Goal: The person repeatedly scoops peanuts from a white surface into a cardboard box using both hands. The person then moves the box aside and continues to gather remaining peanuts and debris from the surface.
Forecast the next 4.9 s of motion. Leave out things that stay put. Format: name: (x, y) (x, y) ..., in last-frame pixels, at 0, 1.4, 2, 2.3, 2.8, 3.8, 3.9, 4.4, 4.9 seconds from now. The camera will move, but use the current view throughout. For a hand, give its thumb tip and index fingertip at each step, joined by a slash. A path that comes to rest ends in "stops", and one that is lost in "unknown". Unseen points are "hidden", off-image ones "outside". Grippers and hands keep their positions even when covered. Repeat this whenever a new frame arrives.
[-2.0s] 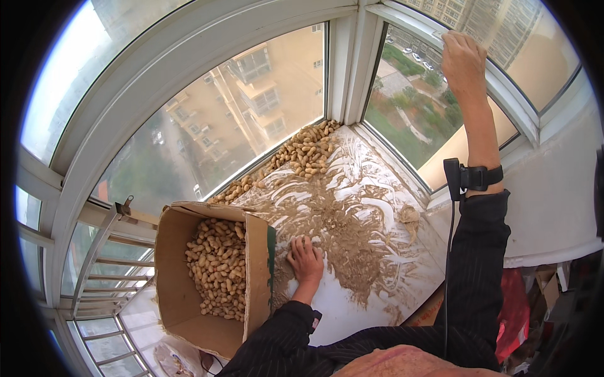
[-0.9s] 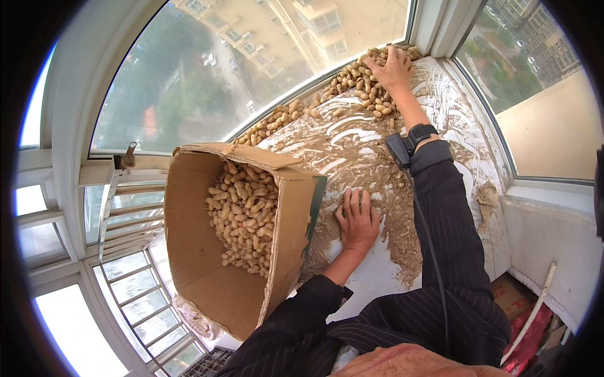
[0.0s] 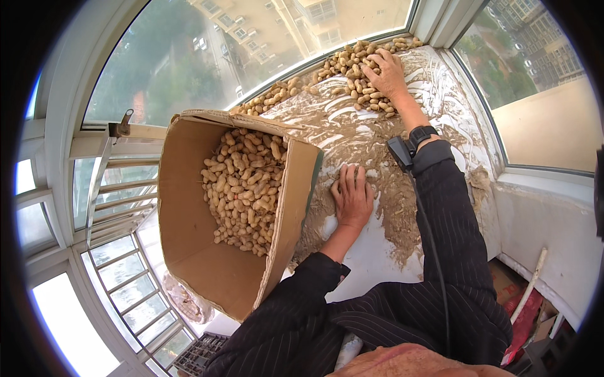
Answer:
handful of peanuts: (373, 87) (329, 84) hidden hidden hidden hidden hidden hidden hidden
handful of peanuts: hidden hidden hidden (383, 121) (379, 115) (214, 164) (221, 176) hidden hidden
left hand: (367, 186)/(360, 168) (344, 60)/(350, 46) (357, 158)/(336, 124) (379, 156)/(347, 132) (383, 135)/(370, 108) (235, 172)/(205, 140) (238, 184)/(208, 152) (344, 177)/(332, 156) (364, 191)/(363, 179)
right hand: (363, 67)/(368, 57) (371, 44)/(346, 35) (372, 65)/(366, 50) (411, 113)/(411, 93) (383, 123)/(377, 103) (238, 166)/(207, 150) (239, 174)/(206, 153) (366, 143)/(371, 134) (296, 113)/(297, 104)

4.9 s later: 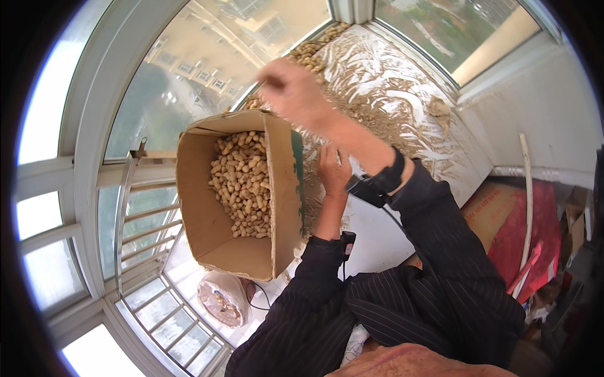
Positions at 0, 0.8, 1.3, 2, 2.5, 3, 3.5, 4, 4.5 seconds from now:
handful of peanuts: (310, 55) (310, 55) (309, 59) (302, 64) (297, 78) (293, 85) (298, 94) (302, 93) (300, 98)
left hand: (343, 152)/(338, 144) (328, 146)/(317, 136) (333, 150)/(319, 139) (335, 149)/(322, 138) stops
right hand: (262, 99)/(261, 94) (354, 47)/(362, 38) (324, 36)/(333, 30) (307, 54)/(310, 51) (294, 71)/(294, 66) (282, 80)/(281, 74) (293, 77)/(289, 74) (304, 60)/(302, 58) (288, 87)/(284, 83)

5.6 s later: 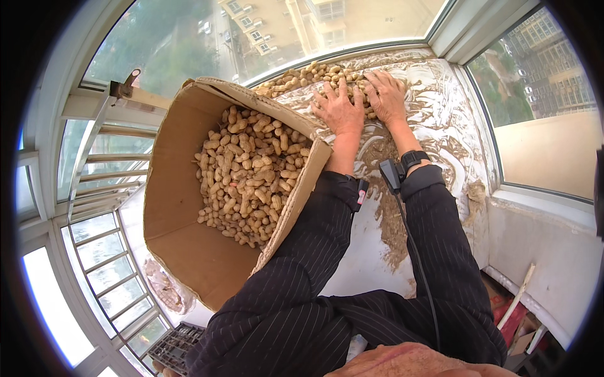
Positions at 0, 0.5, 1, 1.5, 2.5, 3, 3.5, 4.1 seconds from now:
handful of peanuts: (361, 96) (365, 93) (372, 86) (377, 94) hidden hidden hidden hidden
left hand: (356, 90)/(341, 80) (361, 88)/(352, 79) (365, 80)/(368, 76) (366, 87)/(368, 83) (158, 151)/(158, 118) (360, 202)/(360, 187) stops
right hand: (366, 85)/(368, 74) (370, 83)/(368, 74) (382, 78)/(371, 76) (385, 85)/(373, 85) (252, 70)/(241, 65) (362, 135)/(365, 127) (353, 91)/(355, 88) (354, 64)/(367, 56)

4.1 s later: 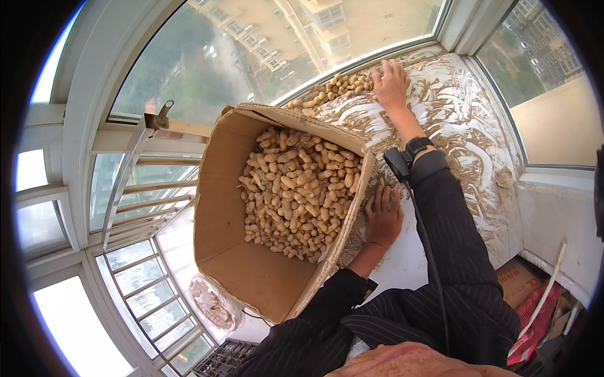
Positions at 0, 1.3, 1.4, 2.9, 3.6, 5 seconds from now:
handful of peanuts: (349, 86) (326, 96) stops
right hand: (373, 71)/(383, 61) (327, 101)/(328, 87) (327, 100)/(328, 87) (343, 106)/(346, 101) (287, 116)/(283, 92) (310, 57)/(310, 52)

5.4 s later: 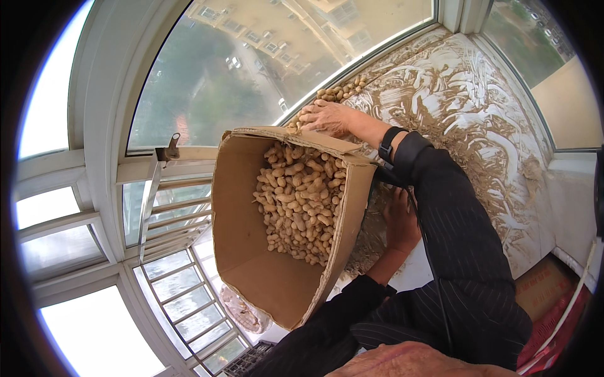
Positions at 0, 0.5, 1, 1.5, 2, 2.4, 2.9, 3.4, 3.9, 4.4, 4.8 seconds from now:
open cardboard box: (289, 221) (289, 221) (289, 221) (289, 221) (289, 221) (289, 221) (289, 221) (289, 221) (289, 221) (290, 211) (300, 195)
handful of peanuts: (338, 93) (346, 86) (347, 89) (342, 90) (338, 91) (341, 94) (350, 91) (363, 68) hidden hidden hidden
left hand: (415, 212)/(410, 191) (418, 211)/(413, 191) (420, 210)/(414, 190) (420, 211)/(414, 191) (419, 211)/(414, 190) (421, 210)/(415, 191) (420, 210)/(415, 193) (423, 204)/(417, 186) (426, 201)/(421, 180) (365, 304)/(365, 292) (238, 214)/(225, 201)
right hand: (314, 133)/(302, 126) (340, 102)/(331, 99) (345, 95)/(353, 69) (335, 103)/(337, 88) (334, 102)/(342, 92) (337, 101)/(347, 89) (349, 93)/(350, 85) (359, 57)/(367, 56) (292, 175)/(295, 115) (329, 230)/(366, 186) (338, 231)/(364, 198)

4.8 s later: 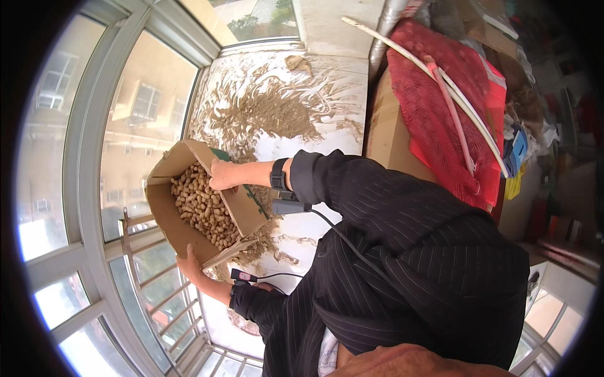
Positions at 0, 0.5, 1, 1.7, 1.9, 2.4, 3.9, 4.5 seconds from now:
open cardboard box: (206, 203) (214, 196) (261, 140) (472, 81) (474, 82) (472, 90) (495, 65) (495, 65)
left hand: (187, 246)/(178, 250) (189, 243)/(184, 243) (198, 205)/(191, 202) (444, 66)/(434, 60) (462, 71)/(450, 65) (490, 88)/(467, 57) (240, 168)/(228, 173) (189, 174)/(180, 191)
right hand: (217, 182)/(220, 163) (242, 174)/(244, 177) (328, 111)/(335, 116) (531, 89)/(527, 86) (530, 99)/(524, 94) (527, 103)/(521, 95) (286, 148)/(278, 134) (281, 149)/(273, 136)

